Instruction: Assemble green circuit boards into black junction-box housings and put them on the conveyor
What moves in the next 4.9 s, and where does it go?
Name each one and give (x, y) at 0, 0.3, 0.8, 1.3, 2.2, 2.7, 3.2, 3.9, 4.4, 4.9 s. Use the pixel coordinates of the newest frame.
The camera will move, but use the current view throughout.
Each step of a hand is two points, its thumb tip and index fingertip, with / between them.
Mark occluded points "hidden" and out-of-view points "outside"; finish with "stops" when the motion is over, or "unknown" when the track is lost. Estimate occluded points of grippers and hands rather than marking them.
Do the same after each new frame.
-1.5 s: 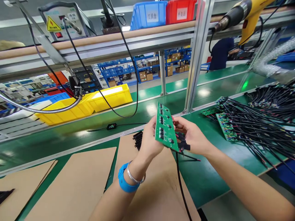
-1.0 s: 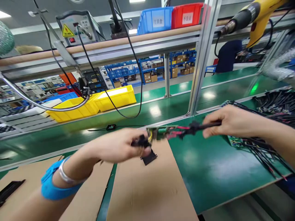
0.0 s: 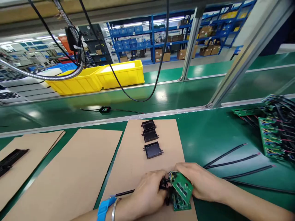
green circuit board with cables: (172, 177) (171, 172) (155, 156) (148, 145) (146, 150) (148, 151) (149, 152) (152, 151) stops
green circuit board with cables: (183, 186) (183, 182) (161, 183) stops
green circuit board with cables: (176, 193) (174, 188) (177, 185) stops
black junction-box housing: (153, 150) (153, 150) (153, 150) (152, 152) (151, 158) (152, 158) (152, 157) (155, 156) stops
left hand: (163, 192)/(169, 188) (158, 193)/(165, 174) (156, 161)/(154, 165) (151, 155)/(149, 146) (148, 164)/(148, 150) (139, 157)/(143, 162) (139, 160)/(144, 161) (147, 165)/(158, 160) (147, 166)/(153, 166) (147, 166)/(154, 168)
right hand: (188, 188)/(182, 183) (187, 173)/(179, 172) (165, 159)/(171, 165) (157, 145)/(154, 148) (155, 156)/(155, 157) (156, 156)/(155, 158) (151, 159)/(151, 152) (169, 151)/(166, 151) (166, 155)/(170, 160) (165, 154)/(168, 160)

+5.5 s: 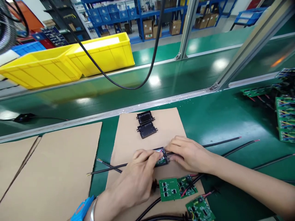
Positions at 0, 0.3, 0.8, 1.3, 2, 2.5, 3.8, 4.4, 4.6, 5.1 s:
green circuit board with cables: (160, 157) (151, 142) (57, 117) stops
green circuit board with cables: (170, 189) (170, 189) (170, 189) (171, 198) (157, 164) (146, 160) (148, 159) (148, 160) (149, 159) (157, 156)
black junction-box housing: (160, 157) (151, 143) (57, 117) stops
black junction-box housing: (147, 130) (147, 130) (147, 129) (154, 158) (152, 161) (148, 162) (149, 160) (148, 161) (149, 160) (155, 157)
black junction-box housing: (145, 118) (145, 118) (144, 116) (146, 140) stops
left hand: (150, 171)/(160, 153) (123, 148)/(129, 148) (143, 121)/(139, 105) (169, 196)/(162, 160) (153, 174)/(154, 174) (149, 166)/(144, 177) (134, 165)/(140, 169) (138, 163)/(139, 166) (138, 163)/(139, 167) (152, 171)/(156, 162)
right hand: (173, 153)/(169, 153) (176, 129)/(172, 131) (165, 115)/(161, 113) (184, 185)/(184, 191) (168, 162)/(172, 168) (155, 162)/(145, 156) (152, 157)/(153, 158) (145, 159)/(145, 144) (142, 156)/(142, 144) (160, 164)/(150, 150)

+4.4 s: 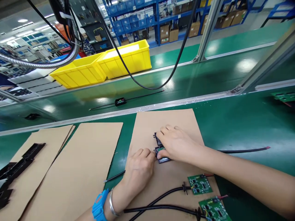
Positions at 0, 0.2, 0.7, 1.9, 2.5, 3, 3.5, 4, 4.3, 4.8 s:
green circuit board with cables: (162, 155) (162, 154) (169, 152) (163, 154) (163, 152) (164, 150) (161, 154) (158, 149) (158, 153) (166, 155)
black junction-box housing: (163, 155) (163, 154) (169, 152) (161, 152) (162, 152) (163, 151) (161, 154) (158, 150) (157, 153) (166, 156)
left hand: (153, 155)/(154, 159) (153, 155)/(153, 159) (166, 165)/(170, 157) (163, 164)/(162, 168) (161, 166)/(164, 168) (160, 166)/(165, 168) (161, 165)/(162, 168) (161, 164)/(161, 168) (163, 166)/(165, 158) (163, 164)/(170, 152)
right hand: (159, 153)/(161, 139) (157, 150)/(158, 139) (174, 160)/(164, 146) (177, 150)/(179, 160) (177, 153)/(178, 160) (178, 154)/(178, 159) (175, 151)/(175, 155) (170, 151)/(164, 147) (187, 149)/(185, 147) (186, 153)/(182, 152)

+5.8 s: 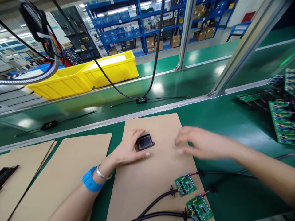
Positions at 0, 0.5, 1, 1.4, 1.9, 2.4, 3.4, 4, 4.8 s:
green circuit board with cables: (185, 185) (170, 170) (151, 154) (158, 160) (158, 161) (157, 160) (155, 161) (157, 161) (163, 160)
black junction-box housing: (144, 142) (155, 168) (155, 168) (154, 161) (154, 159) (156, 160) (156, 161) (157, 161) (160, 160)
left hand: (147, 150)/(146, 131) (172, 178)/(169, 178) (151, 160)/(152, 159) (155, 172)/(152, 154) (153, 170)/(152, 154) (144, 166)/(148, 161) (142, 165)/(148, 165) (142, 162)/(147, 166) (155, 170)/(159, 171)
right hand: (179, 150)/(176, 148) (181, 167)/(178, 168) (159, 159)/(156, 159) (161, 157)/(159, 157) (163, 157)/(158, 157) (157, 158)/(159, 159) (158, 159)/(158, 159) (148, 164)/(148, 153) (164, 167)/(161, 158)

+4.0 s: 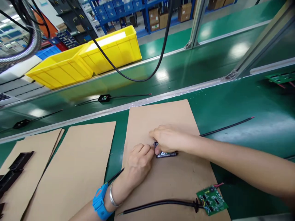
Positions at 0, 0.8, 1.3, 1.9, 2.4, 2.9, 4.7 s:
green circuit board with cables: (164, 151) (165, 149) (163, 149) (163, 148) (164, 148) (165, 148) (113, 99)
black junction-box housing: (165, 152) (162, 149) (161, 148) (161, 147) (163, 149) (164, 148) (113, 99)
left hand: (148, 153)/(154, 156) (163, 160)/(167, 161) (161, 160)/(167, 159) (160, 161)/(167, 159) (161, 163)/(171, 155) (162, 162)/(174, 147) (9, 193)/outside
right hand: (155, 154)/(155, 143) (172, 158)/(169, 149) (186, 142)/(182, 145) (182, 143)/(182, 153) (181, 145)/(180, 150) (179, 145)/(179, 150) unknown

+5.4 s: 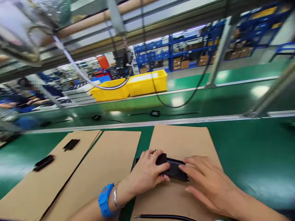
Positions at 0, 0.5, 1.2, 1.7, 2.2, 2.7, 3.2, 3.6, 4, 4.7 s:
green circuit board with cables: outside outside outside outside outside (216, 182) (191, 184) (192, 176) (194, 180) (190, 179)
black junction-box housing: (177, 170) (196, 178) (188, 177) (193, 180) (193, 176) (193, 176) (193, 176) (193, 176) (194, 176) (192, 175)
black junction-box housing: (161, 161) (179, 153) (186, 160) (185, 161) (188, 158) stops
black junction-box housing: (140, 161) (161, 162) (174, 153) (182, 147) (185, 144) stops
left hand: (166, 177)/(168, 166) (180, 142)/(180, 145) (193, 143)/(192, 140) (185, 154)/(180, 156) (183, 150)/(185, 151) (218, 187)/(217, 190) (195, 172)/(193, 176) (180, 176)/(184, 173) (186, 185)/(184, 167) (179, 172)/(183, 175)
right hand: (196, 184)/(188, 173) (203, 193)/(206, 193) (195, 191)/(192, 180) (203, 190)/(199, 180) (222, 204)/(216, 185) (231, 184)/(235, 185) (200, 178)/(188, 169) (198, 169)/(194, 171) (196, 172)/(196, 178) (197, 174)/(201, 182)

